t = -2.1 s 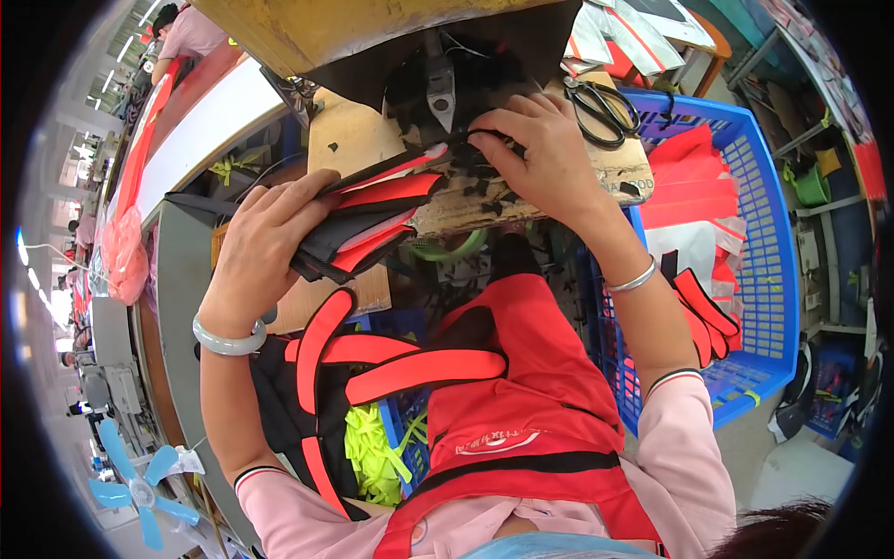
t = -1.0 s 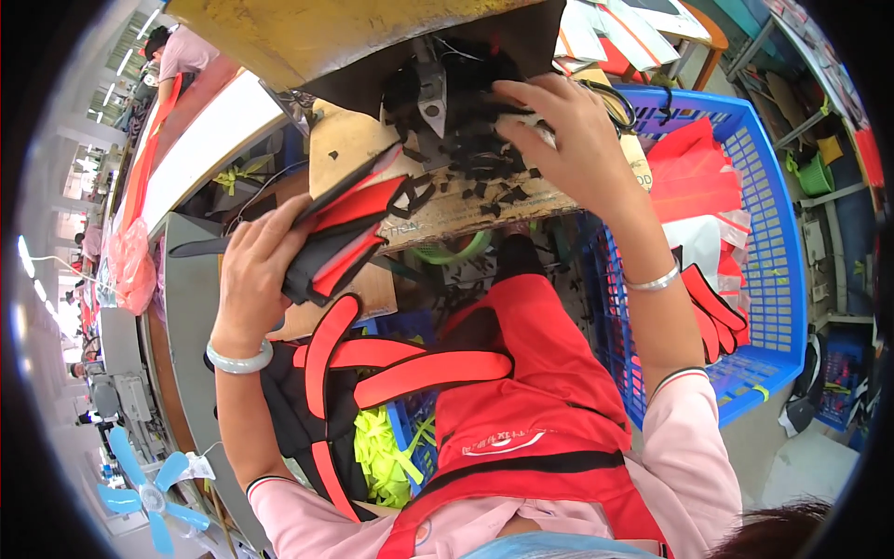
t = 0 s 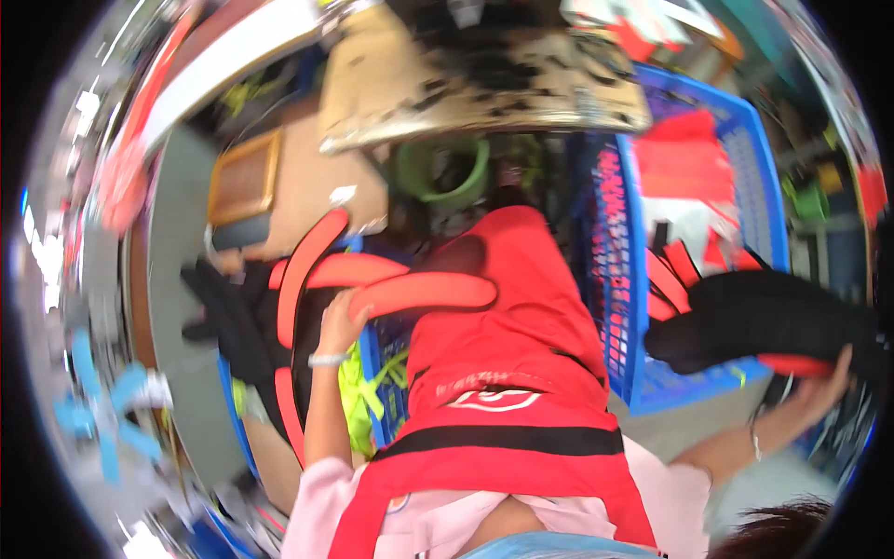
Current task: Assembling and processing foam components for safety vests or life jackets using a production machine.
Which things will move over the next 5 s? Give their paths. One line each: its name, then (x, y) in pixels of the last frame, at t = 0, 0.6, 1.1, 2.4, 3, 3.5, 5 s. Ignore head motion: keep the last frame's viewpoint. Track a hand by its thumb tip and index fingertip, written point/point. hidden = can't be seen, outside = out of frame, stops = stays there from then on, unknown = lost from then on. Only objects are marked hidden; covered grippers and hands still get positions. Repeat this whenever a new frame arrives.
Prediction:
bundle of red and black foam pads: (761, 321) (690, 291) (699, 276) stops
curved red and black foam strip: (423, 293) (422, 291) (409, 289) (429, 318) (471, 294) (524, 218) (548, 78)
curved red and black foam strip: (300, 270) (300, 270) (300, 270) (353, 299) (321, 261) (373, 204) (426, 165)
chain of linked red and black foam strips: (258, 328) (258, 328) (258, 328) (265, 316) (273, 317) (385, 294) (434, 230)
left hand: (372, 309)/(359, 289) (357, 335)/(338, 304) (347, 338)/(339, 317) (321, 337)/(296, 317) (441, 338)/(413, 240) (489, 184)/(495, 186) (412, 19)/(415, 26)
right hand: (846, 348)/(847, 338) (683, 303)/(689, 287) (482, 270)/(470, 248) (488, 321)/(464, 285) (477, 291)/(474, 259) (525, 190)/(531, 177) (506, 31)/(513, 35)

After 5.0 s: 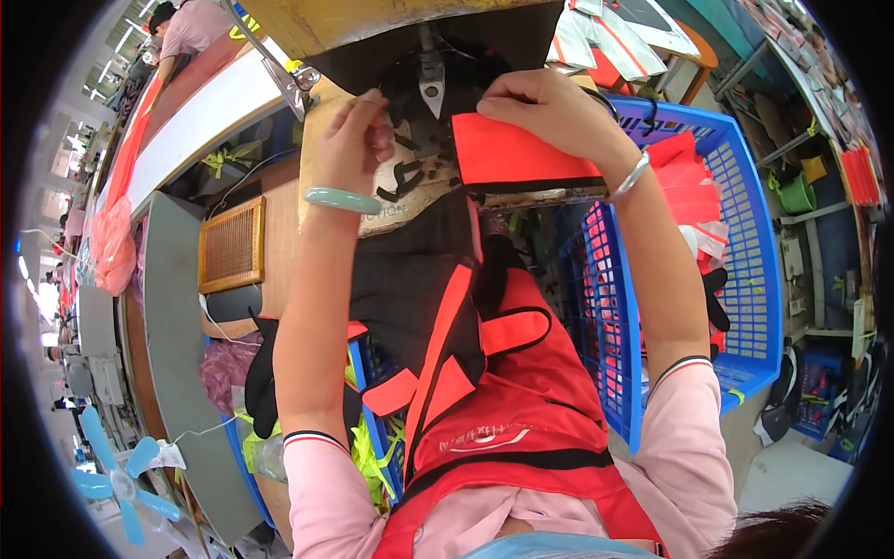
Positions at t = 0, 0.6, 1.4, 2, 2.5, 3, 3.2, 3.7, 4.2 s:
curved red and black foam strip: (531, 151) (555, 252) (570, 172) (556, 148) (562, 144) (570, 347) (586, 383) (696, 428) (640, 370)
curved red and black foam strip: (412, 252) (337, 303) (358, 206) (364, 181) (360, 177) (335, 218) (296, 275) (571, 282) (640, 365)
bunch of red and black foam strips: hidden hidden hidden hidden hidden hidden hidden (387, 430) (434, 380)
chain of linked red and black foam strips: (426, 335) (415, 366) (417, 318) (412, 312) (417, 315) (396, 301) (418, 359) (376, 312) (376, 312)
left hand: (381, 99)/(385, 106) (450, 300)/(441, 281) (398, 169)/(391, 168) (393, 138)/(394, 135) (388, 134)/(393, 134) (398, 187)/(388, 178) (450, 277)/(435, 251) (535, 394)/(535, 383) (520, 382)/(542, 368)
right hand: (482, 109)/(491, 108) (527, 231)/(522, 199) (494, 145)/(495, 127) (486, 120)/(488, 105) (514, 112)/(514, 100) (434, 390)/(430, 376) (480, 411)/(470, 394) (520, 448)/(507, 431) (579, 350)/(579, 343)

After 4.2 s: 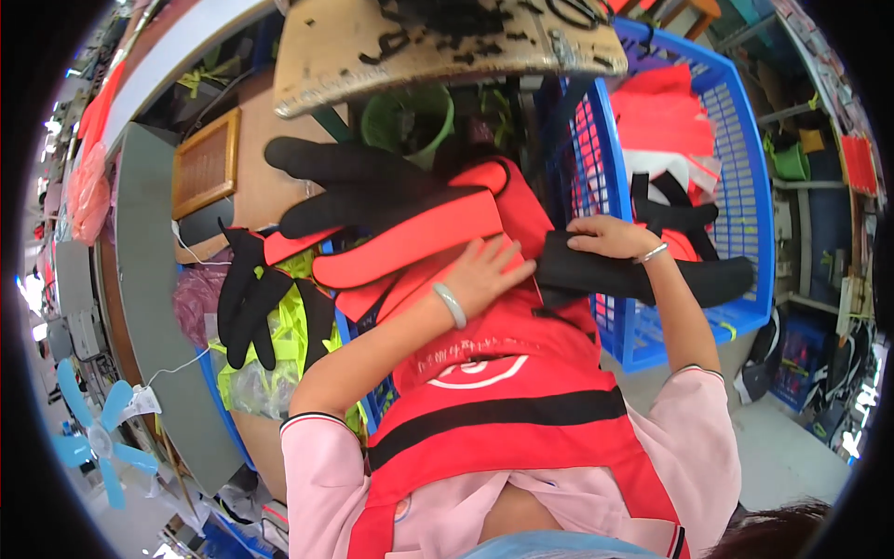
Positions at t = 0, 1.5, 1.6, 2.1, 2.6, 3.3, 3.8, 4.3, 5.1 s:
curved red and black foam strip: (636, 277) (563, 27) (567, 24) (573, 18) (548, 202) (436, 362) (486, 276) (450, 285) (520, 352)
curved red and black foam strip: (636, 273) (563, 25) (566, 22) (573, 18) (548, 202) (436, 362) (486, 276) (450, 285) (520, 352)
bunch of red and black foam strips: (412, 240) (324, 46) (330, 45) (323, 45) (282, 231) (282, 410) (266, 277) (266, 333) (374, 358)
chain of linked red and black foam strips: (363, 203) (403, 183) (407, 181) (406, 181) (384, 205) (357, 236) (371, 291) (345, 225) (364, 244)
left hand: (507, 282)/(531, 266) (392, 20)/(391, 21) (389, 18)/(388, 18) (372, 13)/(370, 16) (331, 282)/(372, 260) (309, 447)/(335, 442) (263, 260)/(280, 220) (294, 348)/(302, 325) (381, 345)/(431, 333)
right hand: (571, 248)/(570, 244) outside outside outside (512, 188)/(499, 181) (393, 388)/(397, 376) (461, 243)/(446, 234) (406, 290)/(397, 278) (501, 350)/(499, 324)

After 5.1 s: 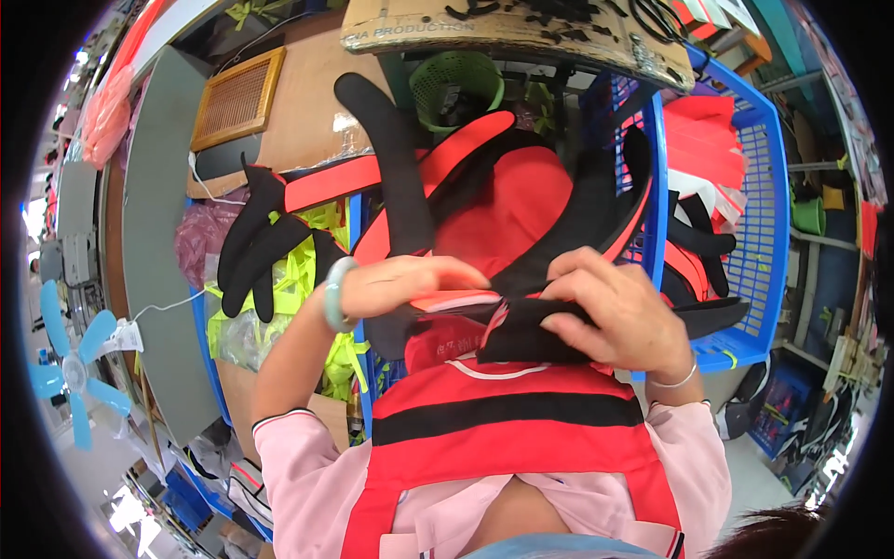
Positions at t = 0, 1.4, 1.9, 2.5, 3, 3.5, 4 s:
curved red and black foam strip: (573, 328) outside outside outside (745, 133) (788, 174) (732, 233)
curved red and black foam strip: (573, 328) (661, 37) (653, 24) (670, 43) (722, 167) (760, 198) (709, 249)
bunch of red and black foam strips: (440, 305) outside outside outside (550, 184) (566, 259) (530, 242)
chain of linked red and black foam strips: (405, 196) (467, 95) (463, 97) (461, 105) (440, 78) (510, 115) (478, 130)
left hand: (430, 297)/(473, 297) outside outside outside (604, 158)/(636, 183) (646, 224)/(650, 246) (555, 253)/(558, 238)
right hand: (551, 324)/(557, 296) outside outside outside (751, 173)/(730, 126) (794, 191)/(747, 155) (708, 238)/(706, 207)

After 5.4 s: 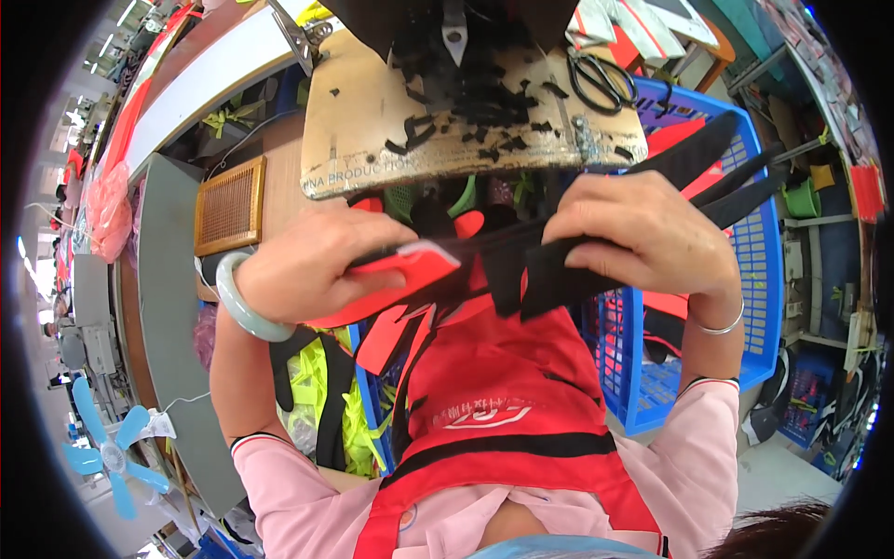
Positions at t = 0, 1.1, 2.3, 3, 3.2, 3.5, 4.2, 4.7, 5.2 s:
curved red and black foam strip: (601, 252) (581, 110) (669, 248) stops
curved red and black foam strip: (601, 252) (592, 126) hidden hidden hidden hidden hidden hidden hidden
bunch of red and black foam strips: (384, 286) (357, 139) (364, 277) (352, 164) (344, 141) (346, 131) (345, 129) (345, 131) (368, 238)
pair of red and black foam strips: hidden hidden (458, 289) (566, 174) (567, 144) (561, 121) (561, 105) (563, 107) (591, 139)
chain of linked red and black foam strips: (405, 335) (410, 252) (399, 337) (419, 282) (419, 262) (414, 250) (405, 256) (408, 266) (414, 292)
left hand: (399, 283)/(408, 249) (402, 107)/(374, 101) (364, 285)/(371, 250) (337, 182)/(359, 133) (334, 139)/(360, 93) (356, 111)/(360, 74) (365, 92)/(351, 89) (360, 91)/(350, 88) (375, 223)/(386, 181)
right hand: (579, 260)/(563, 236) (544, 97)/(535, 80) (480, 292)/(475, 265) (526, 159)/(521, 133) (514, 120)/(512, 96) (511, 99)/(509, 75) (512, 79)/(510, 57) (512, 80)/(514, 55) (551, 108)/(554, 97)

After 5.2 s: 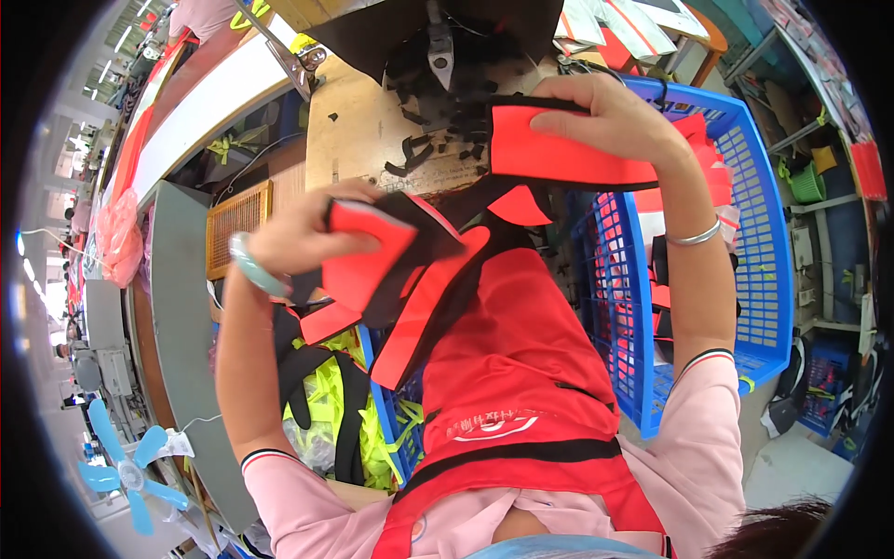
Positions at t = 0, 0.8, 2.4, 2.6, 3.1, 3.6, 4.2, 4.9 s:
bunch of red and black foam strips: (370, 259) (382, 280) (346, 165) (330, 163) (323, 226) (336, 243) (343, 167) (335, 161)
pair of red and black foam strips: (580, 144) (540, 218) (578, 114) (594, 101) (500, 261) (599, 227) (575, 135) (569, 119)
chain of linked red and black foam strips: (419, 307) (417, 331) (417, 288) stops
left hand: (375, 244)/(384, 202) (401, 266)/(412, 234) (361, 143)/(363, 126) (336, 142)/(340, 125) (305, 218)/(321, 183) (331, 233)/(339, 197) (340, 159)/(335, 124) (334, 136)/(327, 104)
right hand: (537, 118)/(540, 106) (520, 214)/(494, 161) (503, 98)/(514, 90) (534, 75)/(543, 57) (469, 255)/(469, 236) (568, 204)/(539, 163) (551, 115)/(541, 87) (547, 94)/(538, 65)

